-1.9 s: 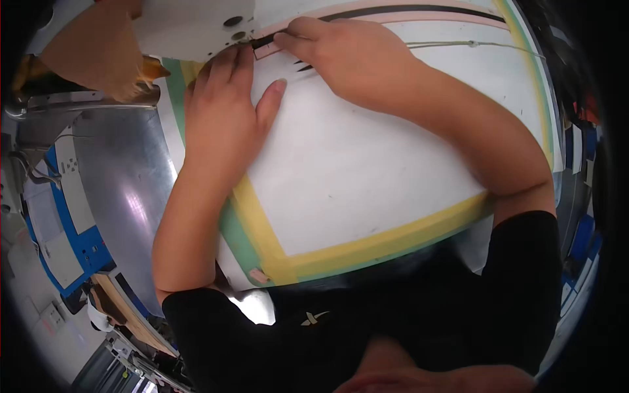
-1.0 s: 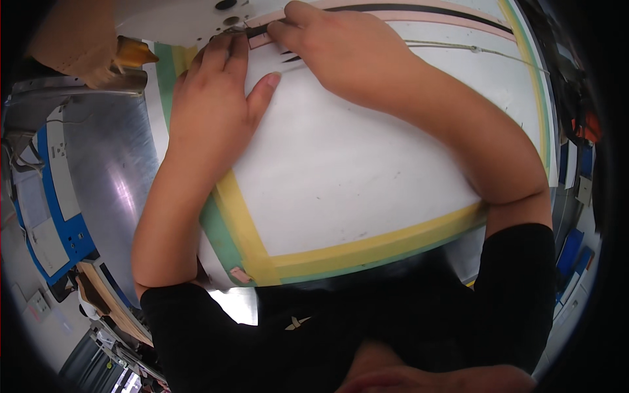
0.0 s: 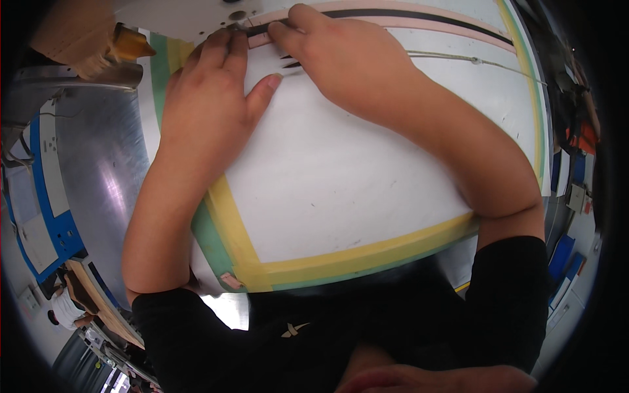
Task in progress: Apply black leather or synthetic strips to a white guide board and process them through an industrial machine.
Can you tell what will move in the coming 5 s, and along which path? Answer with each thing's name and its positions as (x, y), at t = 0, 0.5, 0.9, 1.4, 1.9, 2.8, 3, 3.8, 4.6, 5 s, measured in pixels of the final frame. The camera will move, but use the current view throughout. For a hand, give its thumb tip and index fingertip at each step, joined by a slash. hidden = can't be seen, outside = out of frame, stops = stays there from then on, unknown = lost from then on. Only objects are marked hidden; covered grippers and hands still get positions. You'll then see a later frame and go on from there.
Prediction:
black strap with metal clasp: (378, 13) (370, 13) (365, 11) (373, 8) (336, 11) (273, 17) (259, 20) (196, 45) (140, 82) (132, 87)
thread snips on a cord: (295, 63) (296, 64) (295, 62) (312, 48) (346, 38) (446, 40) (436, 42) (375, 30) (318, 39) (311, 44)
white guide board with taped edges: (354, 126) (354, 128) (347, 126) (365, 125) (359, 123) (316, 126) (307, 128) (268, 138) (216, 159) (203, 168)
left hand: (265, 78)/(238, 34) (266, 79)/(239, 38) (272, 82)/(240, 35) (269, 72)/(244, 33) (248, 73)/(218, 40) (262, 69)/(228, 33) (264, 67)/(231, 30) (258, 68)/(226, 29) (263, 71)/(231, 30) (252, 68)/(223, 31)
right hand: (311, 55)/(292, 41) (313, 55)/(293, 37) (310, 54)/(292, 36) (333, 42)/(318, 24) (368, 40)/(347, 18) (456, 37)/(438, 14) (447, 36)/(426, 12) (394, 33)/(373, 7) (342, 36)/(310, 16) (334, 41)/(300, 21)

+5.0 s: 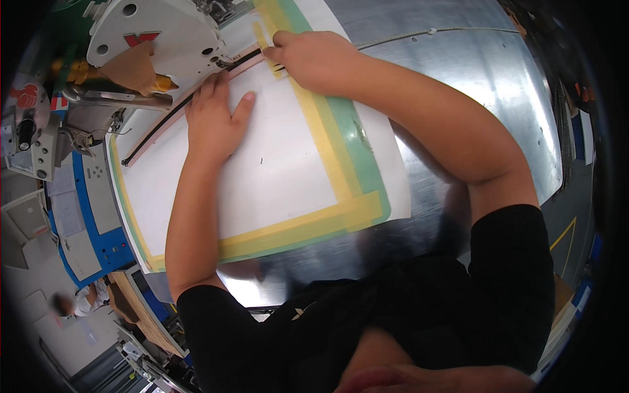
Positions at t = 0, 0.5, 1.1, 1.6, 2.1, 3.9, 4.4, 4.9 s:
black strap with metal clasp: (168, 115) (160, 123) (167, 124) (171, 121) (173, 160) (207, 217) (131, 335) (157, 340)
thread snips on a cord: (282, 68) (277, 76) (280, 79) (287, 76) (278, 66) hidden hidden (426, 4)
white guide board with taped edges: (214, 159) (204, 166) (209, 167) stops
left hand: (246, 94)/(223, 72) (249, 96)/(225, 72) (127, 166)/(121, 166) (122, 165)/(125, 178) (126, 257)/(136, 267) (191, 223)/(192, 218) (131, 333)/(129, 331) (152, 339)/(153, 340)
right hand: (296, 61)/(272, 53) (288, 74)/(269, 66) (277, 79)/(284, 71) (291, 76)/(296, 72) (288, 73)/(279, 60) unknown

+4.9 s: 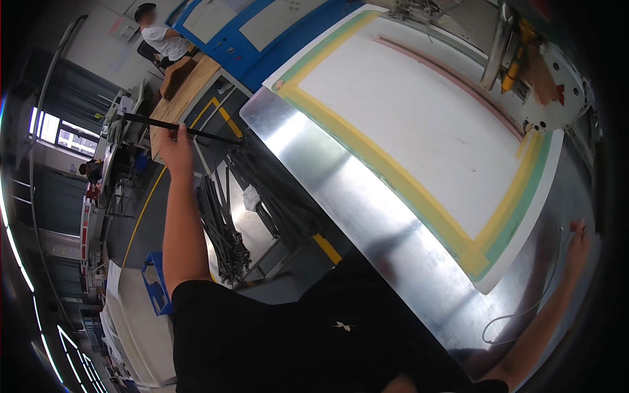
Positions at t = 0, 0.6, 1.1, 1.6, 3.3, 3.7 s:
black strap with metal clasp: (183, 130) (265, 205) hidden hidden hidden hidden
black strap with metal clasp: hidden hidden hidden hidden (210, 228) (233, 150)
thread snips on a cord: (574, 232) (539, 221) (454, 291) hidden (579, 257) (582, 267)
left hand: (180, 123)/(179, 125) (268, 213)/(266, 207) (350, 270)/(353, 264) (259, 250)/(251, 257) (209, 220)/(209, 223) (226, 111)/(231, 108)
right hand: (578, 223)/(572, 229) (528, 230)/(537, 220) (469, 272)/(480, 264) (466, 267)/(476, 252) (575, 253)/(577, 254) (573, 259)/(578, 249)

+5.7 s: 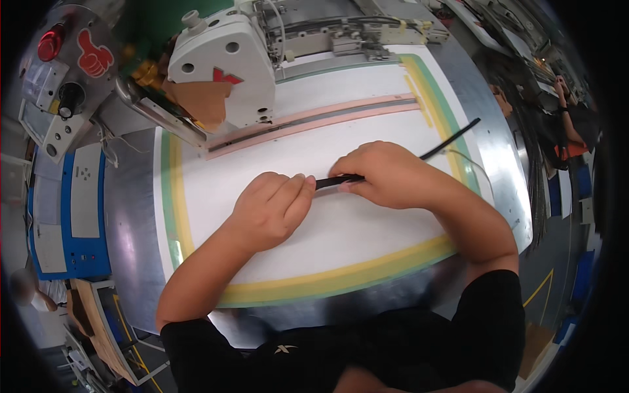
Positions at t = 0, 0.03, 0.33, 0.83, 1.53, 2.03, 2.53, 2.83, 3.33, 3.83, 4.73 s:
black strap with metal clasp: (393, 169) (392, 167) (397, 162) (364, 119) (355, 111) (353, 111) (355, 112) (359, 113) (348, 115) (360, 112) (344, 113)
thread snips on a cord: (354, 181) (355, 179) (354, 174) (305, 138) (311, 140) (306, 140) (295, 114) (307, 101) hidden hidden (332, 140)
left hand: (297, 193)/(306, 181) (298, 192)/(308, 181) (285, 161)/(272, 130) (266, 156)/(262, 135) (256, 150)/(267, 135) (252, 151)/(266, 133) (252, 155)/(271, 134) (252, 153)/(268, 133) (241, 156)/(257, 135) (242, 157)/(258, 134) (256, 153)/(263, 132)
right hand: (346, 192)/(339, 177) (347, 192)/(339, 178) (346, 178)/(347, 170) (306, 137)/(292, 131) (314, 130)/(294, 135) (309, 131)/(290, 136) (290, 125)/(300, 111) (305, 125)/(318, 105) (414, 107)/(431, 90) (457, 99)/(472, 94) (340, 135)/(327, 125)

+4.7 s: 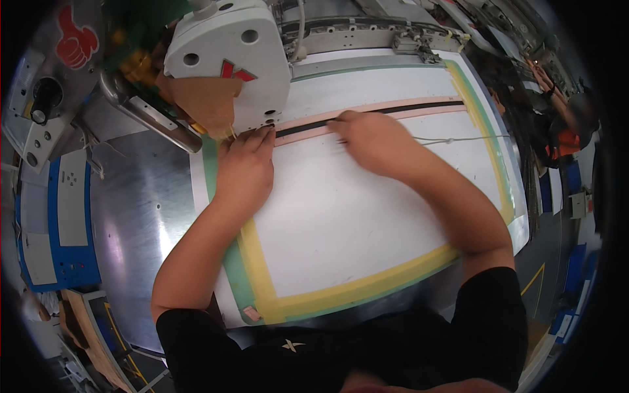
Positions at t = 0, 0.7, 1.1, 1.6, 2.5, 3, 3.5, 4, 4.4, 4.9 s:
black strap with metal clasp: (359, 115) (366, 112) (366, 112) (364, 111) (363, 113) (362, 113) (361, 112) (358, 111) (330, 115) (313, 119)
thread snips on a cord: (345, 142) (310, 158) (308, 159) (307, 158) (305, 160) (304, 161) (298, 161) (299, 153) (347, 132) (324, 138)
white guide board with taped edges: (362, 182) (362, 184) (362, 187) (360, 188) (359, 191) (357, 190) (357, 186) (353, 176) (331, 174) (316, 180)
left hand: (263, 156)/(271, 132) (272, 167)/(264, 143) (278, 165)/(264, 131) (281, 163)/(266, 134) (279, 165)/(265, 134) (280, 165)/(265, 134) (280, 164)/(266, 132) (283, 161)/(265, 132) (271, 162)/(248, 137) (287, 158)/(262, 132)
right hand: (354, 138)/(340, 126) (322, 152)/(321, 144) (326, 156)/(327, 150) (331, 160)/(329, 156) (326, 161)/(325, 159) (317, 154)/(322, 143) (320, 160)/(315, 152) (316, 148)/(308, 132) (362, 132)/(348, 118) (336, 134)/(329, 123)

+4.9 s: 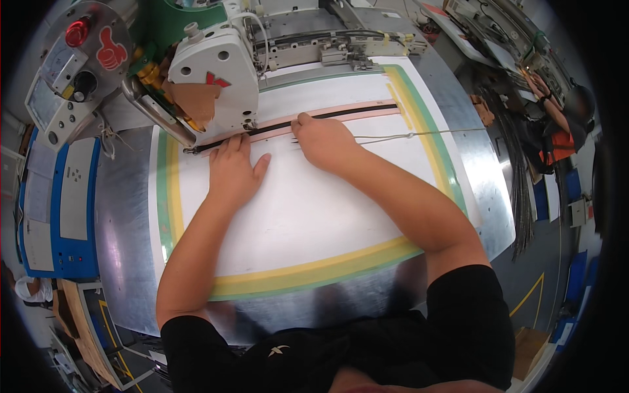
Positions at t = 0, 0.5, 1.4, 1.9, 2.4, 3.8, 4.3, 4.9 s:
black strap with metal clasp: (288, 124) (271, 128) (239, 135) (218, 142) (203, 149) (179, 156) (208, 147) (203, 147)
thread snips on a cord: (298, 140) (307, 140) (340, 129) (316, 136) (294, 143) (280, 144) (314, 132) (300, 126)
white guide board with taped edges: (295, 181) (285, 181) (255, 189) (236, 193) (223, 198) (192, 212) (219, 197) (219, 199)
left hand: (264, 158)/(244, 135) (265, 158)/(247, 136) (263, 157)/(246, 135) (265, 156)/(248, 133) (268, 157)/(250, 133) (255, 162)/(237, 144) (251, 164)/(232, 143) (251, 161)/(231, 141)
right hand: (308, 137)/(304, 128) (316, 137)/(308, 126) (351, 126)/(340, 116) (324, 130)/(319, 120) (306, 137)/(296, 126) (288, 143)/(274, 129) (320, 135)/(312, 121) (305, 127)/(305, 120)

